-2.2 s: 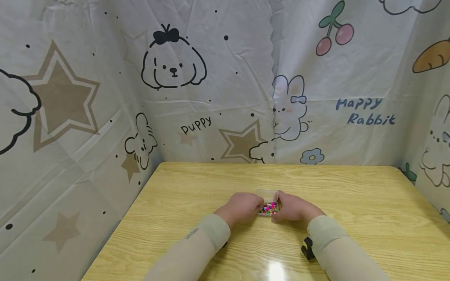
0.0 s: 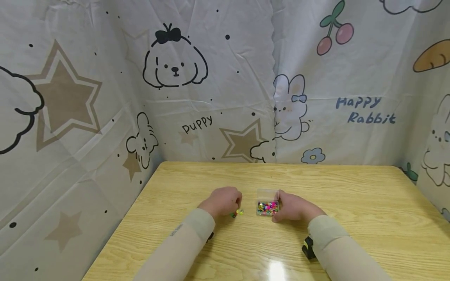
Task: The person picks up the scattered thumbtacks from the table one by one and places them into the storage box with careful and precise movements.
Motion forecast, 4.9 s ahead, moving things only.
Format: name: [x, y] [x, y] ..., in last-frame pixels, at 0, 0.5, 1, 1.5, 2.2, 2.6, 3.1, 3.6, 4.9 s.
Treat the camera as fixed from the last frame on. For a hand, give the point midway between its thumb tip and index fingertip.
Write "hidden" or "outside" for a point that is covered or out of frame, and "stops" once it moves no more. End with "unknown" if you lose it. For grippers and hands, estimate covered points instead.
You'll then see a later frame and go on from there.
left hand: [231, 203] [249, 202] [253, 207] [244, 200] [230, 204] [234, 205] [246, 202] [253, 205] [236, 206]

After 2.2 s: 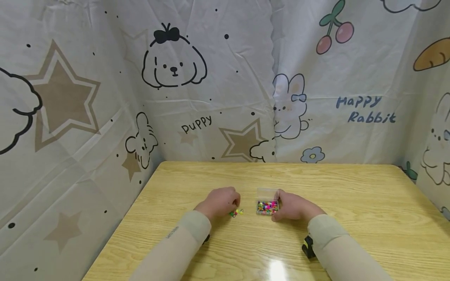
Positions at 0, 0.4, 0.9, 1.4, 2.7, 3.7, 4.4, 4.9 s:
left hand: [230, 204] [235, 204] [246, 202] [254, 205] [237, 205] [252, 203] [257, 205] [246, 198]

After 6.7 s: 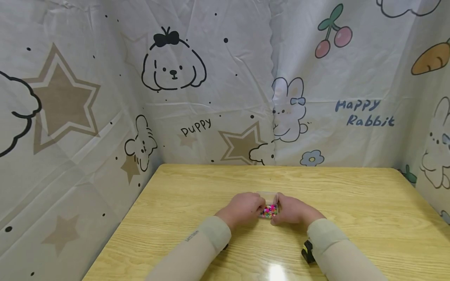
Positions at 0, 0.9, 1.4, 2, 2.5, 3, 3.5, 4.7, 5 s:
left hand: [255, 208] [248, 201] [232, 209] [235, 210] [244, 206] [254, 209] [252, 210] [239, 211] [246, 209]

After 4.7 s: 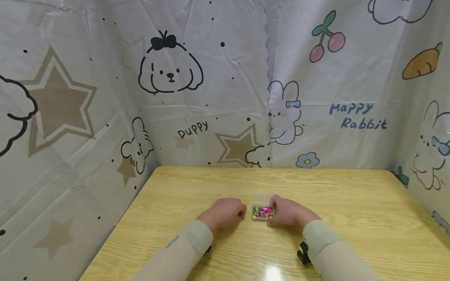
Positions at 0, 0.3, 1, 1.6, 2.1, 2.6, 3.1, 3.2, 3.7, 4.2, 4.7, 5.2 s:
left hand: [235, 213] [243, 211] [251, 212] [236, 202] [222, 207] [230, 208] [248, 207] [250, 208] [248, 206] [230, 211] [231, 212] [242, 209]

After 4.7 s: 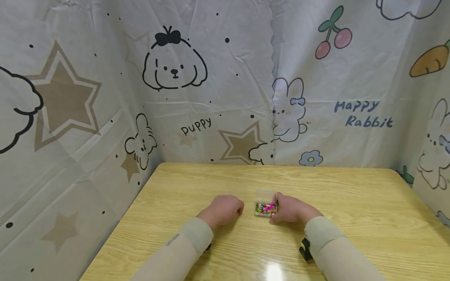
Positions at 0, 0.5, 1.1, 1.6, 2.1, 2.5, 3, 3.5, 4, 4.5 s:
left hand: [233, 209] [244, 207] [256, 211] [254, 208] [231, 198] [225, 204] [230, 205] [249, 206] [253, 210] [242, 198]

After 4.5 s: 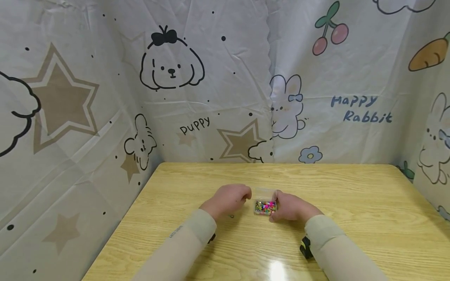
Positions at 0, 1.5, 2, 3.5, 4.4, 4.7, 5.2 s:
left hand: [242, 196] [239, 201] [254, 206] [227, 209] [250, 205] [250, 206] [234, 209]

